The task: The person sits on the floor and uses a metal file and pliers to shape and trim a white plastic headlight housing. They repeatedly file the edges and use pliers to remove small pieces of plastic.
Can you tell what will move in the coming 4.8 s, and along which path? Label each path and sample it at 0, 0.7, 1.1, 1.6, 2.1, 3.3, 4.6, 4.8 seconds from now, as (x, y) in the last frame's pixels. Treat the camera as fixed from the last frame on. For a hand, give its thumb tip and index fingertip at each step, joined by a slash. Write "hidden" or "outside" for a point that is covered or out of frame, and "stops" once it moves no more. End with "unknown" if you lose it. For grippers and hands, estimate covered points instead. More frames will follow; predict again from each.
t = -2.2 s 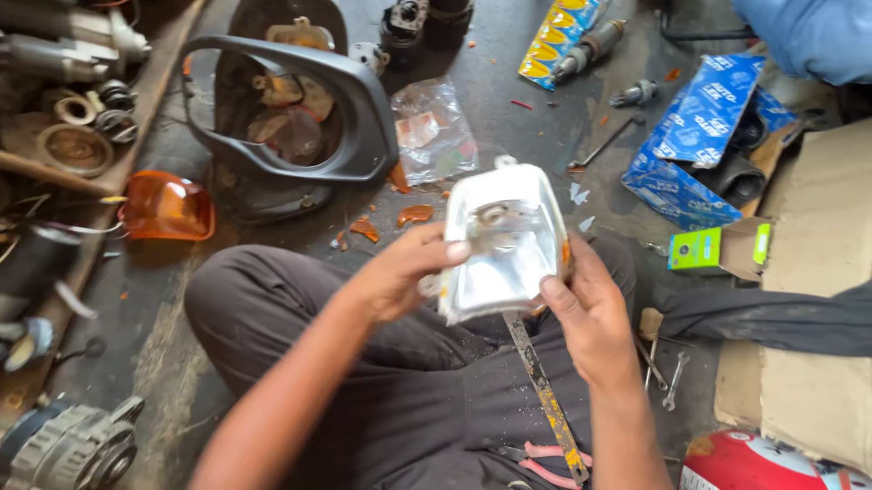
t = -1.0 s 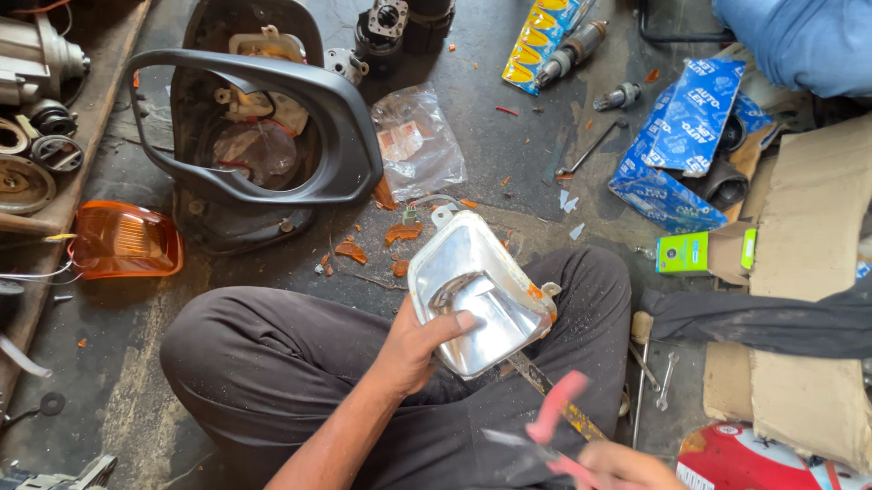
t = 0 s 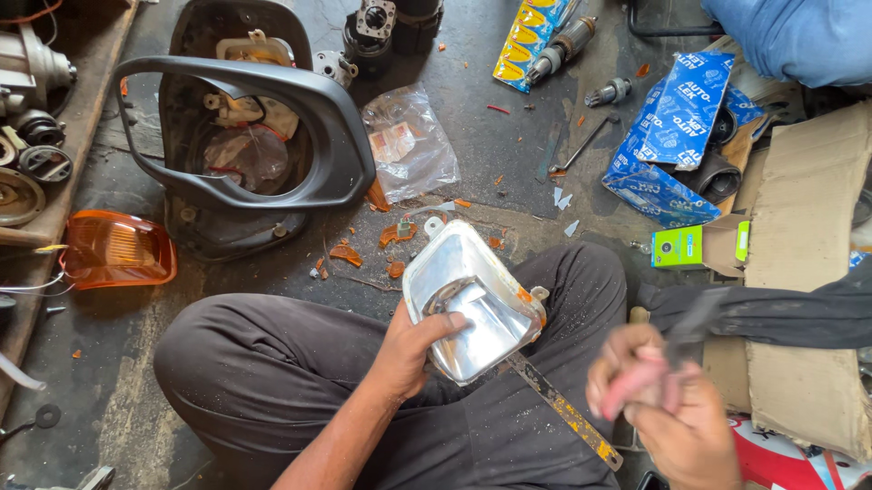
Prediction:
white plastic headlight housing: (471, 299) (467, 305) (465, 309) (445, 304) (428, 292) (432, 295) (461, 346) (452, 329)
pink-handled needle-nose pliers: (661, 365) (578, 329) (571, 327) (560, 322) (586, 337) (528, 324) (572, 369) (565, 367)
left hand: (456, 320)/(462, 278) (456, 334)/(458, 283) (449, 339)/(464, 290) (441, 339)/(429, 290) (407, 321)/(409, 283) (433, 320)/(438, 286) (442, 368)/(438, 315) (443, 355)/(425, 287)
right hand: (624, 413)/(628, 354) (589, 349)/(584, 323) (582, 340)/(579, 327) (565, 324)/(566, 325) (592, 360)/(579, 336) (532, 348)/(531, 330) (587, 400)/(571, 381) (577, 402)/(567, 397)

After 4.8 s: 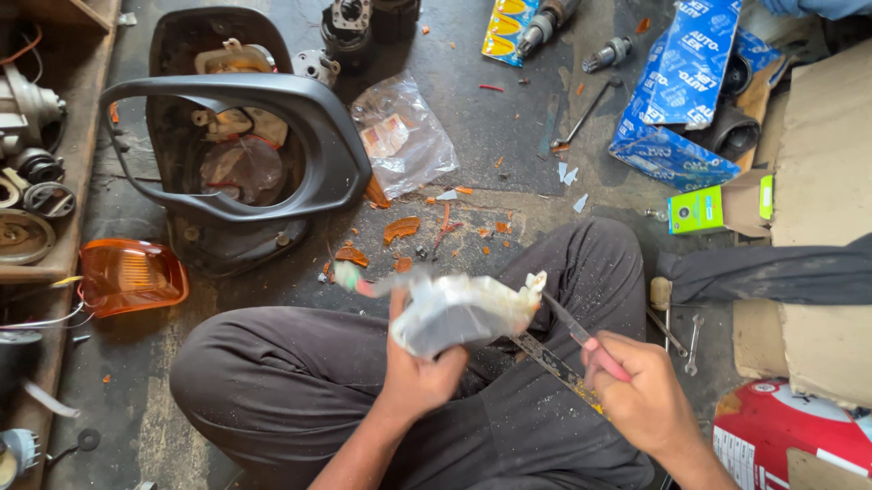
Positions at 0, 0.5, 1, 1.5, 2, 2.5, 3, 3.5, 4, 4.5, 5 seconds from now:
white plastic headlight housing: (463, 313) (462, 271) (423, 260) (426, 262) (425, 263) (523, 307) (493, 307) (485, 302) (446, 294) (446, 327) (452, 320)
pink-handled needle-nose pliers: (586, 342) (598, 322) (546, 342) (543, 321) (536, 319) (609, 266) (530, 347) (610, 295) stops
flat metal file blade with yellow paint: (559, 370) (559, 370) (559, 370) (559, 370) (559, 370) (559, 370) (559, 370) (559, 370) (588, 347) (529, 339) (514, 351)
left hand: (456, 342)/(431, 273) (410, 281)/(437, 247) (373, 258)/(402, 240) (383, 260)/(412, 244) (388, 268)/(412, 250) (486, 310)/(477, 264) (482, 306)/(481, 270) (499, 340)/(457, 271) (463, 337)/(447, 279) (490, 381)/(477, 324) (497, 359)/(479, 305)
right hand: (603, 376)/(591, 372) (592, 363)/(575, 348) (556, 364)/(546, 341) (559, 337)/(548, 303) (538, 329)/(547, 325) (580, 305)/(563, 282) (510, 375)/(494, 376) (591, 328)/(613, 309) (581, 370)/(585, 346) (522, 356)/(531, 305) (512, 346)/(519, 303)

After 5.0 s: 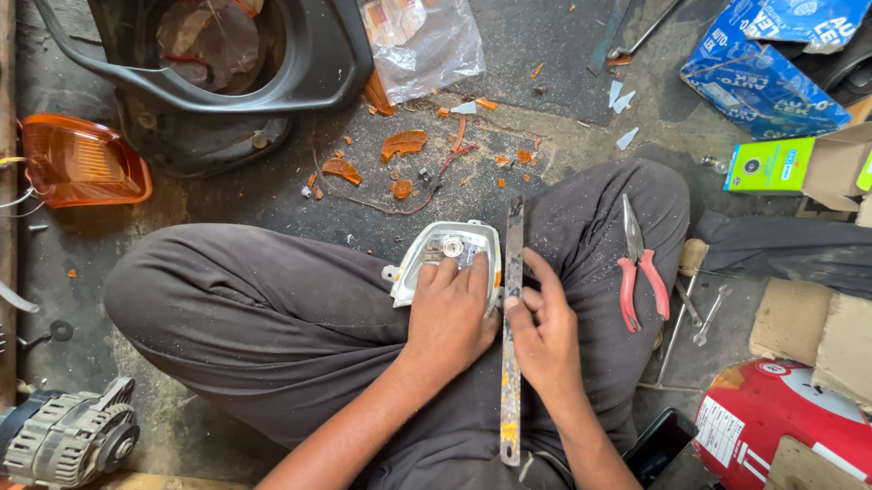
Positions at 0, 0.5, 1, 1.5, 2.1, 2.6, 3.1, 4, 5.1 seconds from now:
white plastic headlight housing: (447, 265) (460, 259) (463, 260) (459, 252) (464, 254) (465, 256) (466, 255) (465, 253) (462, 268)
flat metal file blade with yellow paint: (512, 331) (522, 311) (527, 314) (519, 318) (518, 299) (518, 314) (517, 327) (517, 328) (533, 327)
left hand: (491, 316)/(481, 253) (506, 291)/(492, 240) (503, 309)/(491, 242) (481, 314)/(481, 235) (497, 297)/(477, 246) (493, 302)/(479, 230) (504, 287)/(480, 240) (502, 294)/(476, 225) (469, 186)/(459, 194)
right hand: (512, 304)/(528, 256) (518, 277)/(531, 232) (515, 281)/(526, 237) (510, 277)/(522, 237) (508, 269)/(518, 228) (514, 280)/(524, 239) (510, 289)/(517, 244) (511, 301)/(520, 256) (517, 280)/(523, 242)

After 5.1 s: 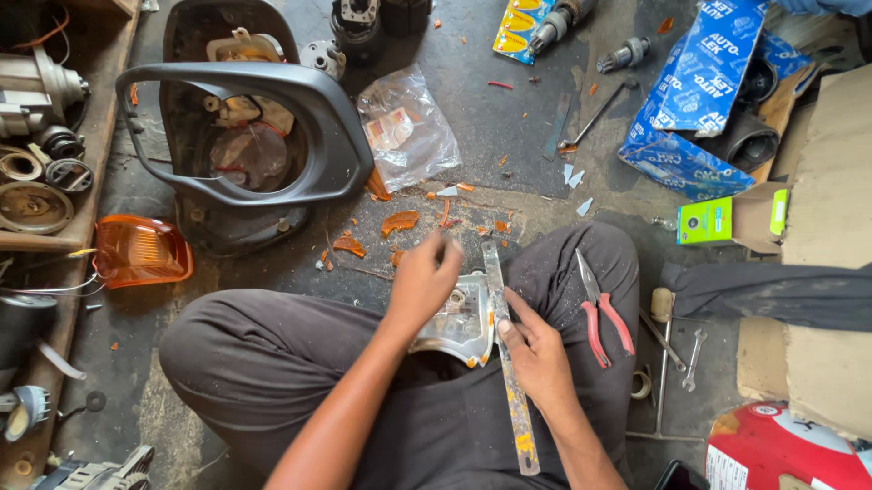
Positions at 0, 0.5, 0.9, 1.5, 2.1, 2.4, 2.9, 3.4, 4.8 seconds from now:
white plastic headlight housing: (454, 320) (467, 303) (465, 309) (467, 303) (467, 309) stops
flat metal file blade with yellow paint: (510, 358) (492, 336) (490, 335) (506, 364) (504, 368) (503, 369) (500, 327) (503, 304) (503, 355)
left hand: (454, 249)/(447, 257) (464, 237)/(454, 256) (481, 237)/(475, 248) (489, 237)/(492, 257) (471, 226)/(469, 248) (468, 228)/(470, 258) (470, 223)/(466, 248) (477, 226)/(471, 243) (481, 225)/(477, 251)
right hand: (501, 326)/(504, 295) (492, 308)/(499, 274) (491, 328)/(502, 287) (501, 381)/(516, 332) (498, 381)/(510, 329) (498, 384)/(507, 332) (496, 333)/(504, 288) (492, 309)/(496, 267) (497, 362)/(511, 316)

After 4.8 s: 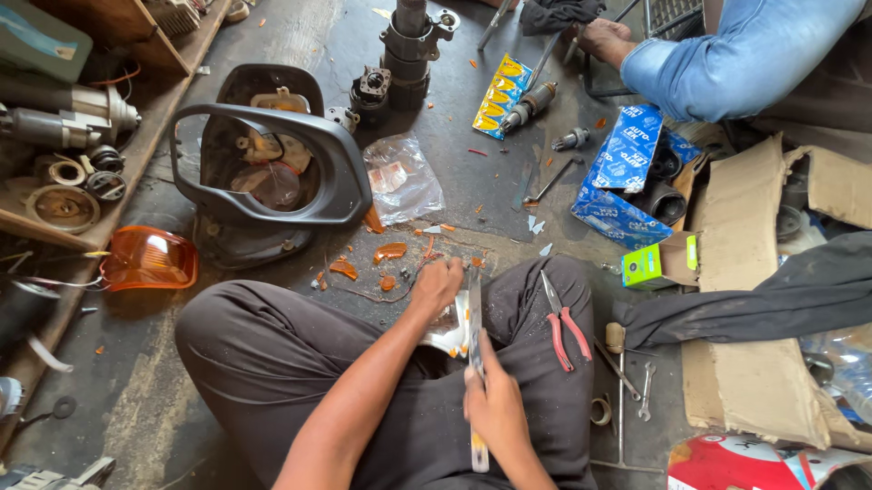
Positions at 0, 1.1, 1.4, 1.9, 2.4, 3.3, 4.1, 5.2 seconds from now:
flat metal file blade with yellow paint: (477, 367) (474, 351) (477, 341) (478, 340) (477, 358) (472, 333) (466, 318) (470, 327)
left hand: (460, 252)/(455, 279) (459, 253)/(456, 272) (460, 255)/(454, 275) (460, 360)/(459, 280) (442, 333)/(445, 276) stops
right hand: (471, 373)/(484, 333) (467, 353)/(484, 318) (472, 352)/(486, 313) (473, 344)/(480, 309) (470, 361)/(476, 324) (466, 331)/(474, 294) stops

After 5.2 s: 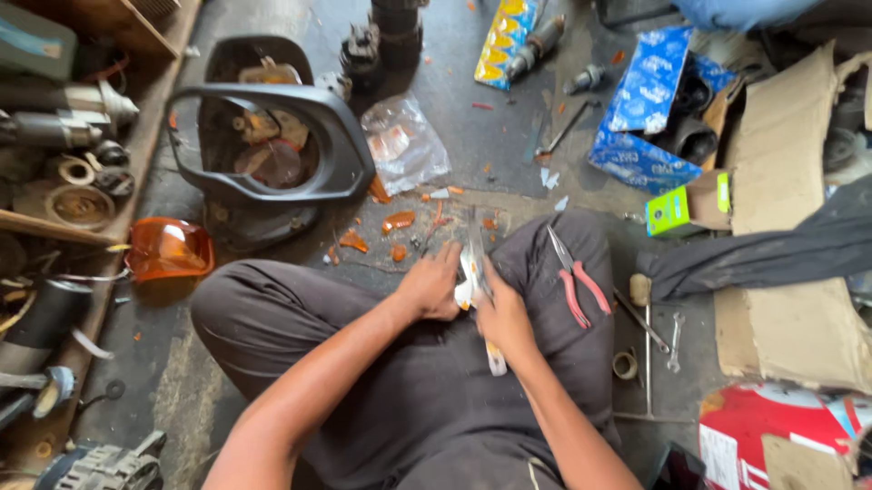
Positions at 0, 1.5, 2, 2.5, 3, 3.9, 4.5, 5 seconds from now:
flat metal file blade with yellow paint: (485, 290) (486, 305) (482, 284) (480, 282) (487, 316) (482, 282) (482, 297) (490, 299)
left hand: (454, 297)/(456, 240) (453, 300)/(454, 241) (453, 302)/(454, 241) (458, 298)/(451, 237) (457, 296)/(454, 240) (456, 299)/(456, 239) (463, 282)/(451, 231) (463, 291)/(453, 232)
right hand: (477, 294)/(484, 257) (476, 299)/(488, 264) (475, 293)/(483, 262) (481, 294)/(485, 257) (480, 310)/(486, 277) stops

